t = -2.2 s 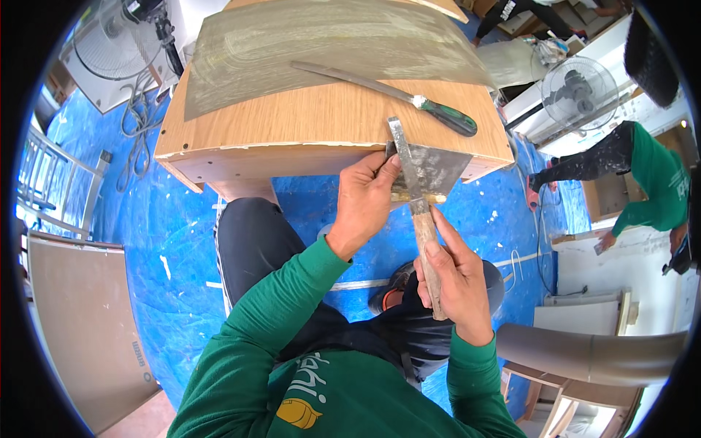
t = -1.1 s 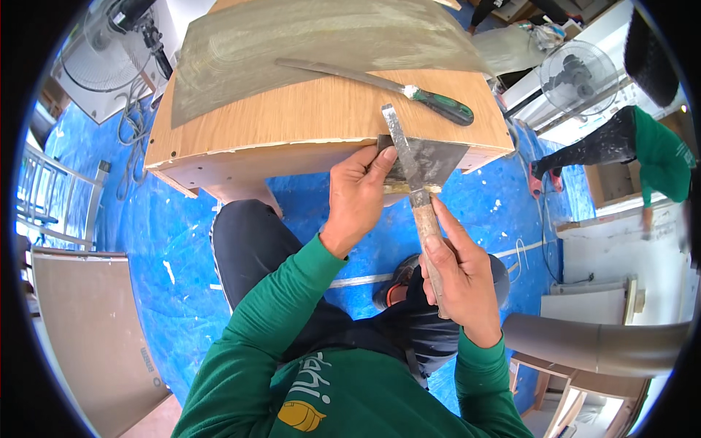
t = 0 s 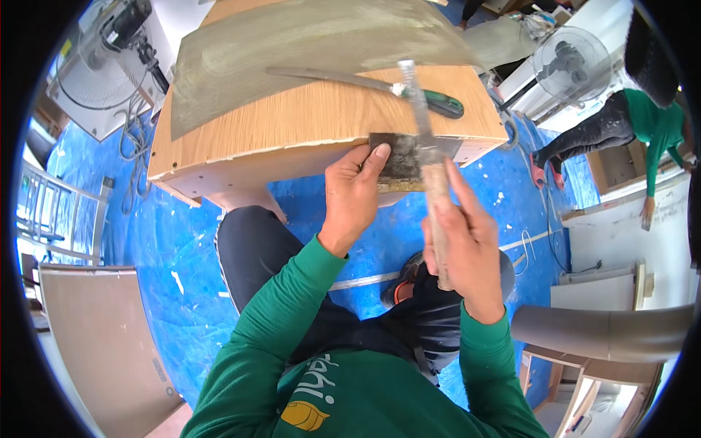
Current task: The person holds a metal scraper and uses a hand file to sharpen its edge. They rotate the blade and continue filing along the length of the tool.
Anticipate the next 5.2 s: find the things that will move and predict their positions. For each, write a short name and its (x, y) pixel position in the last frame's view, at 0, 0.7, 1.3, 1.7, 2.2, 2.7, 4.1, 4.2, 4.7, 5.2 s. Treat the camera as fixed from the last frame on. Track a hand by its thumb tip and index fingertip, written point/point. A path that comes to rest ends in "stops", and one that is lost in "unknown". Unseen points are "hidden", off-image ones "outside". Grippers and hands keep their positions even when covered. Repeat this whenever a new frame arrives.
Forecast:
wide metal scraper blade: (410, 161) (413, 175) (414, 193) (413, 203) (413, 205) (413, 207) (437, 196) (437, 195) (468, 193) (472, 193)
wooden-handled flat file: (432, 164) (426, 196) (481, 196) (472, 201) (467, 204) (466, 205) (495, 185) (496, 187) (521, 196) (525, 198)
left hand: (384, 147)/(389, 159) (379, 155)/(390, 145) (387, 173)/(389, 155) (392, 180)/(391, 165) (392, 183)/(394, 166) (394, 187)/(396, 175) (408, 229)/(442, 229) (408, 226)/(440, 226) (387, 237)/(386, 227) (362, 250)/(362, 244)
right hand: (440, 200)/(442, 163) (433, 233)/(433, 195) (448, 219)/(459, 218) (438, 220)/(449, 218) (433, 223)/(445, 222) (433, 225)/(444, 223) (461, 211)/(465, 184) (462, 214)/(464, 187) (486, 205)/(492, 194) (492, 205)/(497, 194)

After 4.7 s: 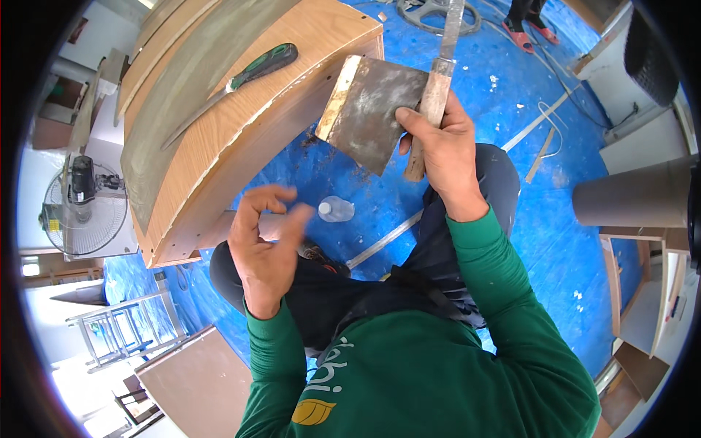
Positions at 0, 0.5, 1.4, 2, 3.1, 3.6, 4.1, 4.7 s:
wide metal scraper blade: (370, 112) (373, 109) (286, 147) (269, 133) (275, 126) (281, 122) (270, 127) (267, 128)
wooden-handled flat file: (441, 72) (447, 71) (377, 65) (263, 182) (254, 192) (251, 166) (256, 196) (261, 195)
left hand: (298, 211)/(289, 204) (318, 223)/(320, 218) (273, 167)/(270, 149) (247, 156)/(262, 152) (255, 148)/(273, 161) (265, 147)/(280, 153) (252, 149)/(271, 160) (248, 149)/(269, 160)
right hand: (399, 111)/(406, 93) (405, 106)/(411, 89) (355, 112)/(354, 104) (275, 218)/(270, 160) (261, 226)/(265, 171) (253, 195)/(259, 143) (263, 226)/(265, 173) (268, 227)/(269, 174)

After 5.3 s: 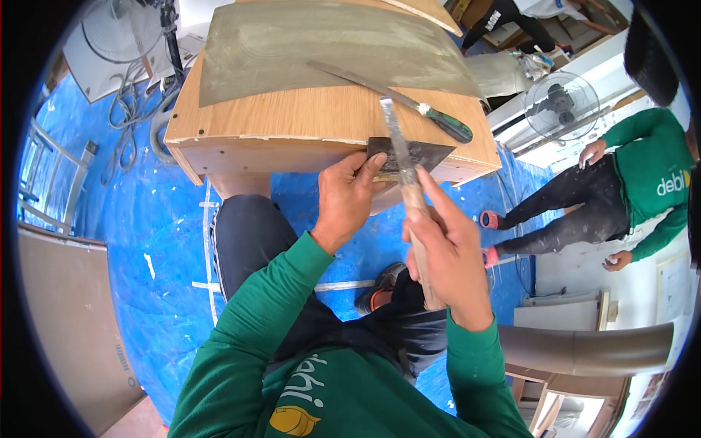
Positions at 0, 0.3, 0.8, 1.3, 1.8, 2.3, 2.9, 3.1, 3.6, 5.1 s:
wide metal scraper blade: (407, 158) (408, 159) (407, 158) (408, 157) (408, 158) (407, 160) (406, 180) (419, 186) (470, 132) (482, 142)
wooden-handled flat file: (411, 188) (410, 210) (405, 210) (396, 179) (412, 210) (405, 211) (479, 210) (479, 195) (506, 151) (532, 196)
left hand: (378, 157)/(378, 174) (379, 157)/(375, 176) (379, 155)/(379, 171) (380, 157)/(373, 173) (378, 156)/(371, 175) (379, 158)/(374, 172) (374, 167)/(381, 173) (393, 180)/(393, 165) (463, 118)/(468, 87) (461, 161)/(484, 91)
right hand: (412, 216)/(417, 175) (416, 242)/(418, 197) (413, 241)/(412, 197) (398, 208)/(402, 166) (419, 242)/(418, 197) (413, 244)/(413, 200) (446, 222)/(452, 206) (450, 205)/(454, 190) (482, 150)/(486, 144) (486, 178)/(496, 170)

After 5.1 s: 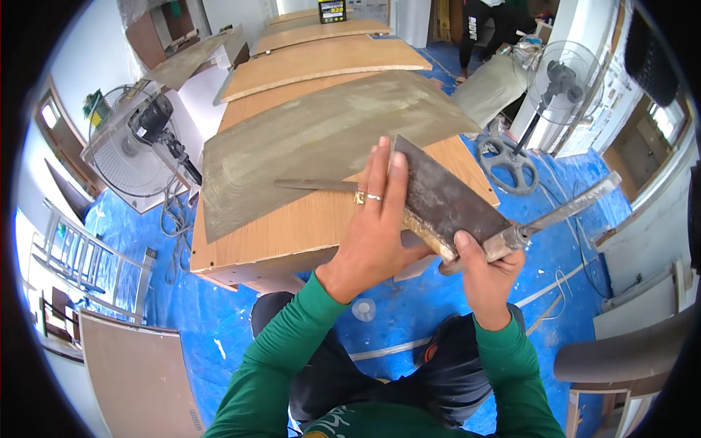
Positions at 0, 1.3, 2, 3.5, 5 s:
wide metal scraper blade: (438, 200) (382, 191) (382, 255) (345, 263) (345, 261)
wooden-handled flat file: (519, 234) (472, 215) (467, 217) (416, 280) (411, 275)
left hand: (430, 226)/(406, 154) (395, 208)/(401, 192) (375, 251)/(386, 232) (334, 255)/(339, 247) (335, 255)/(336, 248)
right hand: (457, 236)/(468, 222) (439, 223)/(436, 217) (437, 237)/(436, 241) (414, 283)/(414, 251) (406, 286)/(407, 246)

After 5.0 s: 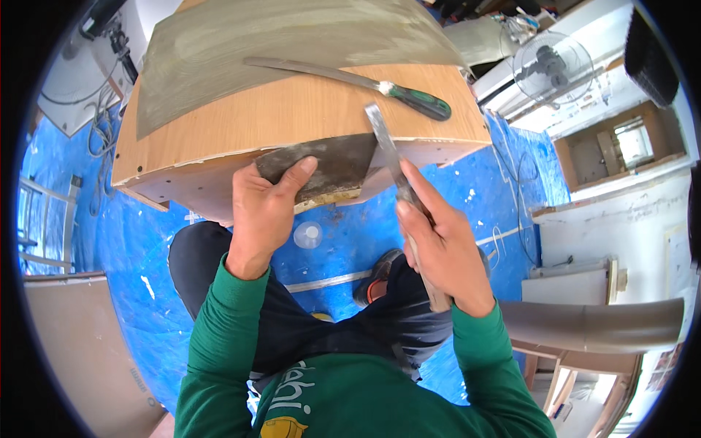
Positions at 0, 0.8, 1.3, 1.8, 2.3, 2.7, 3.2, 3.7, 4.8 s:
wooden-handled flat file: (406, 197) (404, 202) (392, 170) (412, 210) (408, 208) (411, 209) (410, 208) (398, 183) (409, 208)
right hand: (401, 210)/(403, 163) (402, 212)/(398, 169) (387, 175)/(391, 130) (409, 220)/(408, 176) (406, 219)/(404, 176) (407, 219)/(405, 175) (405, 221)/(405, 177) (389, 193)/(394, 149) (406, 218)/(405, 173)

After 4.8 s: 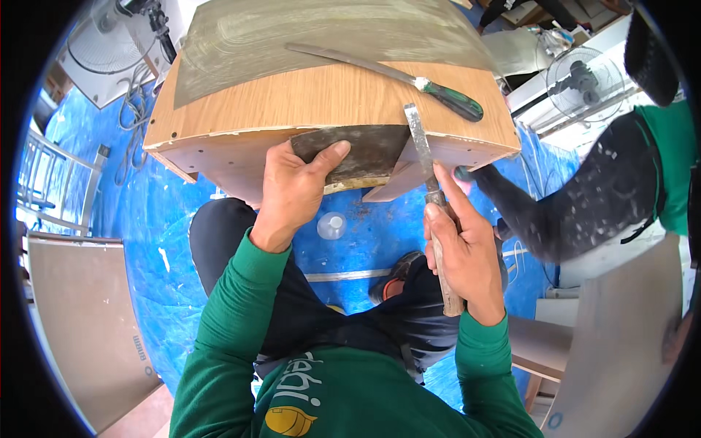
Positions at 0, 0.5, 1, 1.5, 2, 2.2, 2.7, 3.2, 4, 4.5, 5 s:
wide metal scraper blade: (354, 157) (346, 155) (347, 155) (346, 155) (346, 157) (351, 157) (349, 156) (348, 157) (348, 153) (386, 185) (408, 190)
wooden-handled flat file: (436, 203) (425, 198) (430, 201) (427, 202) (424, 204) (428, 205) (427, 201) (427, 204) (457, 177) (459, 195) (466, 203)
left hand: (344, 146)/(344, 137) (336, 146)/(334, 136) (338, 147)/(335, 135) (338, 144)/(339, 135) (341, 146)/(339, 139) (344, 144)/(343, 137) (340, 145)/(342, 135) (343, 146)/(340, 134) (337, 143)/(335, 126) (377, 172)/(374, 149) (413, 179)/(407, 156)
right hand: (432, 212)/(435, 169) (417, 206)/(425, 162) (424, 212)/(426, 168) (421, 214)/(425, 170) (419, 216)/(423, 172) (422, 215)/(426, 171) (422, 211)/(425, 170) (422, 215)/(426, 174) (430, 182)/(438, 159) (432, 195)/(442, 186) (442, 199)/(453, 186)

